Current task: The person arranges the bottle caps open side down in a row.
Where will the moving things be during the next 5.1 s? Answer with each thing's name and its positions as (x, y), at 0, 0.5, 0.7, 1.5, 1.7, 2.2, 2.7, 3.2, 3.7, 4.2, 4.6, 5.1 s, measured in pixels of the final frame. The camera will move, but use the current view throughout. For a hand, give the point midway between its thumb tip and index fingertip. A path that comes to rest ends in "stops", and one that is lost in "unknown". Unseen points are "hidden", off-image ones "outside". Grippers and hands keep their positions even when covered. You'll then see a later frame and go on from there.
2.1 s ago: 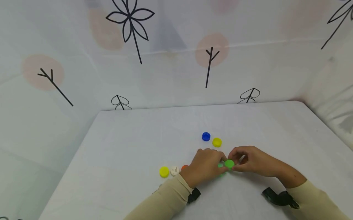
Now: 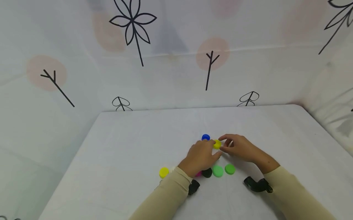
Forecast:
left hand: (224, 149) (224, 151) (224, 152) (224, 149) (222, 147) (221, 142) (222, 142) (222, 143) stops

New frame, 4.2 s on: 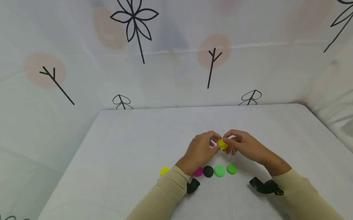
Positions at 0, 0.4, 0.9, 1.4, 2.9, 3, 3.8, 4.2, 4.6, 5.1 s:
yellow bottle cap: (222, 144) (222, 144) (223, 143) (231, 146) (243, 168) stops
left hand: (226, 144) (225, 144) (225, 144) (235, 148) (246, 170) (246, 171) (247, 172) (246, 172) (242, 164) (221, 144)
right hand: (228, 142) (229, 143) (230, 144) (238, 149) (250, 171) (249, 171) (248, 173) (248, 173) (247, 167) (231, 151)

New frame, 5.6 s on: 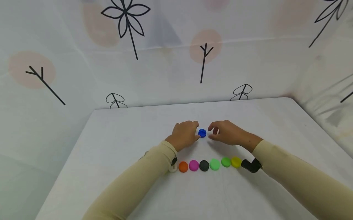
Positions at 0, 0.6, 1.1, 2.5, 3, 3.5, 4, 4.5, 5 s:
blue bottle cap: (202, 133) (202, 133) (202, 132) (203, 126) (206, 126) (214, 127) (221, 130) (232, 135) (241, 143)
left hand: (204, 133) (204, 132) (204, 133) (207, 126) (211, 126) (219, 128) (225, 131) (235, 137) (243, 146)
right hand: (214, 136) (209, 135) (208, 134) (210, 129) (213, 125) (220, 126) (229, 131) (237, 137) (246, 145)

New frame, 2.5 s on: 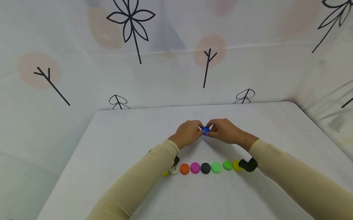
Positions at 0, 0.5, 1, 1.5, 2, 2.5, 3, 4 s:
blue bottle cap: (205, 131) (208, 130) (216, 132) (223, 136) (234, 141) (243, 149) (247, 156) (252, 165)
left hand: (208, 131) (213, 131) (220, 133) (227, 137) (237, 142) (245, 152) (249, 159) (254, 168)
right hand: (212, 133) (215, 129) (222, 130) (231, 136) (239, 143) (248, 151) (252, 159) (257, 167)

